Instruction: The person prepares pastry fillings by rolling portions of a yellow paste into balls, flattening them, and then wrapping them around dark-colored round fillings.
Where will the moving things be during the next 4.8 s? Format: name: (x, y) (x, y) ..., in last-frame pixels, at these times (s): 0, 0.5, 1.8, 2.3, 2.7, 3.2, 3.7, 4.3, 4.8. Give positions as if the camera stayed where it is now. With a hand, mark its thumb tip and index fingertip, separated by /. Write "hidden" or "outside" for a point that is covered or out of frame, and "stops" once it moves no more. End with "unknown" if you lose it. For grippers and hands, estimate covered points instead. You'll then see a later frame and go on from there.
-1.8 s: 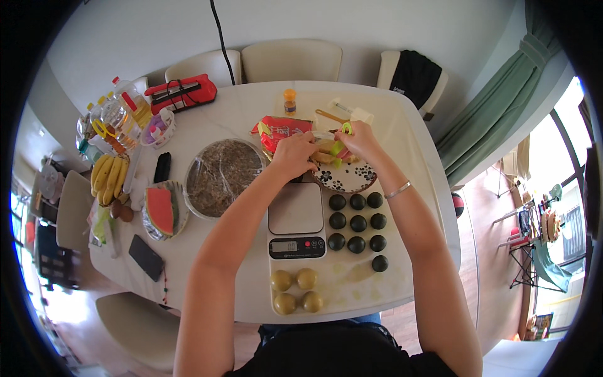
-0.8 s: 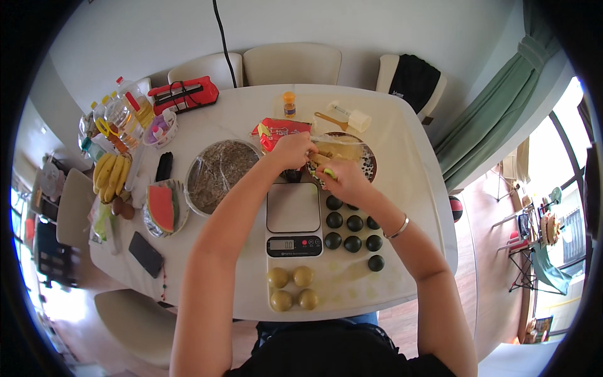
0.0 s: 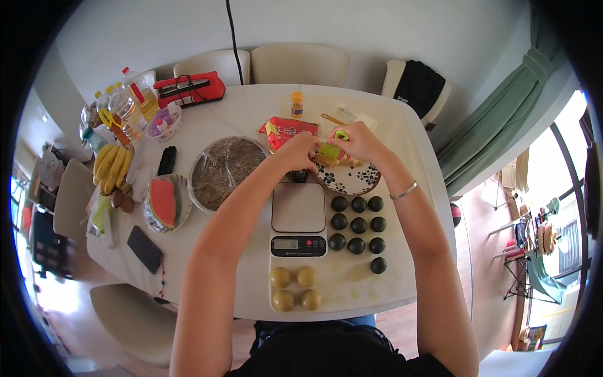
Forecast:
green plastic spatula: (334, 143) (336, 139) (364, 152) (354, 165) (367, 168) (364, 169) (359, 174) (336, 186) (298, 192)
portion of yellow paste: (325, 158) (324, 159) (330, 153) (302, 203) (302, 204) (302, 204) (303, 205) (301, 205) (304, 210)
left hand: (315, 172)/(318, 145) (317, 180)/(317, 144) (322, 158)/(321, 151) (295, 208)/(293, 194) (289, 200)/(289, 178) (296, 208)/(297, 187) (303, 212)/(303, 196) (295, 209)/(292, 193) (289, 212)/(287, 203)
right hand: (331, 141)/(331, 144) (332, 133)/(331, 138) (370, 141)/(364, 144) (351, 156)/(350, 161) (367, 157)/(365, 161) (367, 158)/(363, 162) (363, 163)/(359, 165) (339, 172)/(335, 179) (295, 176)/(303, 187)

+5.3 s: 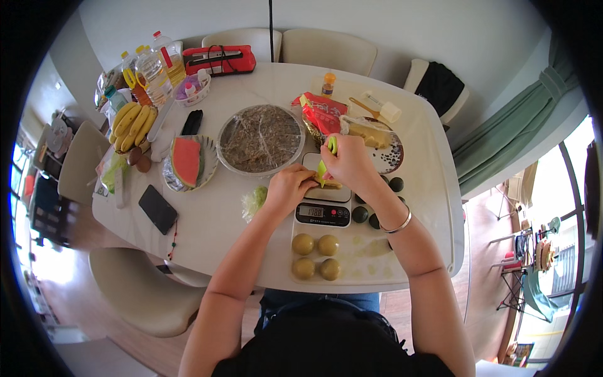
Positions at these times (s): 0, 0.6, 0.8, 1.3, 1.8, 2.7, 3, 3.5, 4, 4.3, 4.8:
green plastic spatula: (326, 160) (324, 163) (359, 152) (374, 152) (342, 161) (327, 167) (324, 163) (341, 160) (343, 165) (339, 172) (335, 172)
left hand: (315, 183)/(314, 175) (312, 182)/(311, 174) (311, 174)/(310, 166) (308, 166)/(307, 153) (313, 182)/(313, 167) (317, 186)/(316, 176) (315, 187)/(315, 177) (310, 168)/(312, 158) (311, 168)/(313, 160) (313, 175)/(313, 162) (319, 190)/(315, 175)
right hand: (322, 147)/(329, 156) (319, 153)/(323, 158) (362, 137)/(359, 144) (382, 137)/(377, 142) (342, 149)/(344, 156) (323, 155)/(328, 162) (315, 155)/(321, 160) (344, 147)/(341, 152) (343, 151)/(344, 158) (336, 164)/(337, 169) (330, 166)/(333, 169)

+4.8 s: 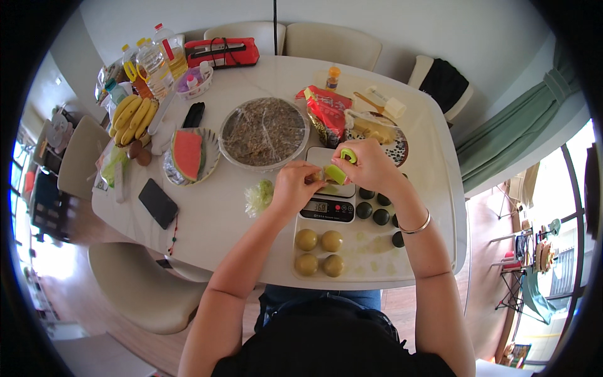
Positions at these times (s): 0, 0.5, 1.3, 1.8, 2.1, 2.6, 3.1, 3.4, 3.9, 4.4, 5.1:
green plastic spatula: (340, 167) (340, 167) (353, 158) (355, 153) (344, 149) (342, 150) (335, 152) (365, 140) (415, 139) (410, 149) (377, 129)
clear plastic wrap for the yellow paste: (369, 119) (369, 119) (369, 119) (369, 119) (369, 119) (369, 119) (369, 119) (369, 119) (369, 119) (386, 120) (377, 117)
small scrap of yellow paste: (318, 174) (317, 175) (319, 165) (314, 166) (320, 170) (321, 168) (319, 169) (333, 151) (373, 137) hidden hidden
left hand: (323, 184)/(319, 169) (325, 182)/(321, 164) (314, 160)/(318, 158) (317, 171)/(316, 161) (320, 176)/(318, 164) (319, 172)/(320, 163) (316, 172)/(318, 164) (332, 159)/(332, 147) (365, 144)/(367, 139) (356, 139)/(364, 122) (352, 126)/(354, 123)
right hand: (335, 161)/(338, 163) (337, 156)/(338, 162) (355, 145)/(353, 150) (357, 138)/(355, 145) (346, 134)/(346, 140) (345, 134)/(344, 143) (334, 137)/(336, 149) (371, 124)/(366, 129) (423, 132)/(418, 130) (410, 144)/(407, 143) (377, 127)/(375, 126)

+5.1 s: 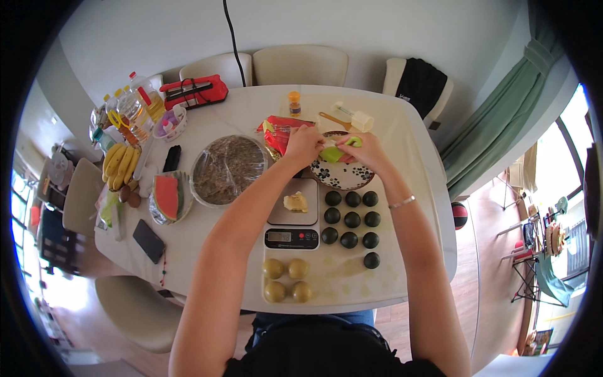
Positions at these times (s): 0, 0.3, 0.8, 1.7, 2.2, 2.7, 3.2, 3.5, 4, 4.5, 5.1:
green plastic spatula: (338, 150) (349, 174) (351, 171) (355, 177) stops
portion of yellow paste: (295, 202) (295, 202) (299, 204) (292, 193) (288, 193) (289, 187) (285, 188) hidden hidden hidden hidden
clear plastic wrap for the yellow paste: (336, 138) (340, 150) (335, 156) stops
left hand: (320, 148)/(322, 144) (318, 167)/(321, 164) (308, 214)/(313, 197) (286, 166)/(299, 165) (288, 155)/(298, 159) (291, 150)/(297, 158) (281, 155)/(288, 159) (297, 166)/(310, 151) (274, 166)/(304, 150) (279, 171)/(311, 156) (272, 161)/(305, 147)
right hand: (341, 146)/(340, 146) (357, 182)/(355, 177) (358, 178)/(357, 172) (307, 173)/(307, 160) (267, 316)/(278, 305) (236, 335)/(240, 328) (244, 319)/(248, 314) (279, 178)/(285, 144) (250, 188)/(247, 164) (276, 167)/(275, 144) (280, 175)/(293, 150)

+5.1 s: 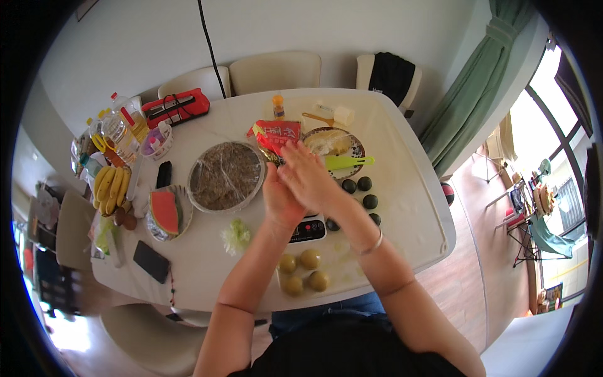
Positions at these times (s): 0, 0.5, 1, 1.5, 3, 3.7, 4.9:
left hand: (267, 160)/(295, 144) (259, 172)/(294, 149) (259, 172)/(288, 150) (260, 169)/(301, 151) (236, 164)/(276, 144) (217, 171)/(257, 143) (270, 178)/(294, 160)
right hand: (278, 170)/(285, 148) (282, 177)/(288, 153) (276, 182)/(285, 147) (284, 163)/(296, 133) (263, 179)/(271, 146) (255, 180)/(255, 140) (330, 137)/(279, 133)

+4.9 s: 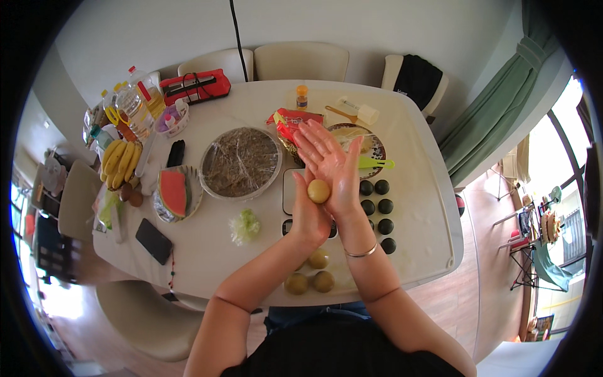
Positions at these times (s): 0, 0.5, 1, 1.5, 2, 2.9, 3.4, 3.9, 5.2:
portion of yellow paste: (318, 191) (308, 186) (298, 181) (304, 192) (320, 192) (322, 181) (309, 188) hidden hidden
left hand: (291, 170)/(317, 154) (261, 163)/(290, 148) (237, 161)/(272, 142) (250, 171)/(269, 137) (269, 164)/(297, 146) (279, 163)/(318, 149) (269, 164)/(306, 150) (261, 166)/(284, 154) (253, 159)/(287, 143)
right hand: (360, 136)/(306, 124) (280, 180)/(286, 155) (310, 151)/(291, 143) (315, 150)/(300, 145) (318, 155)/(319, 134) (321, 143)/(317, 126) (319, 152)/(292, 137) (280, 174)/(271, 169) (279, 178)/(275, 153)

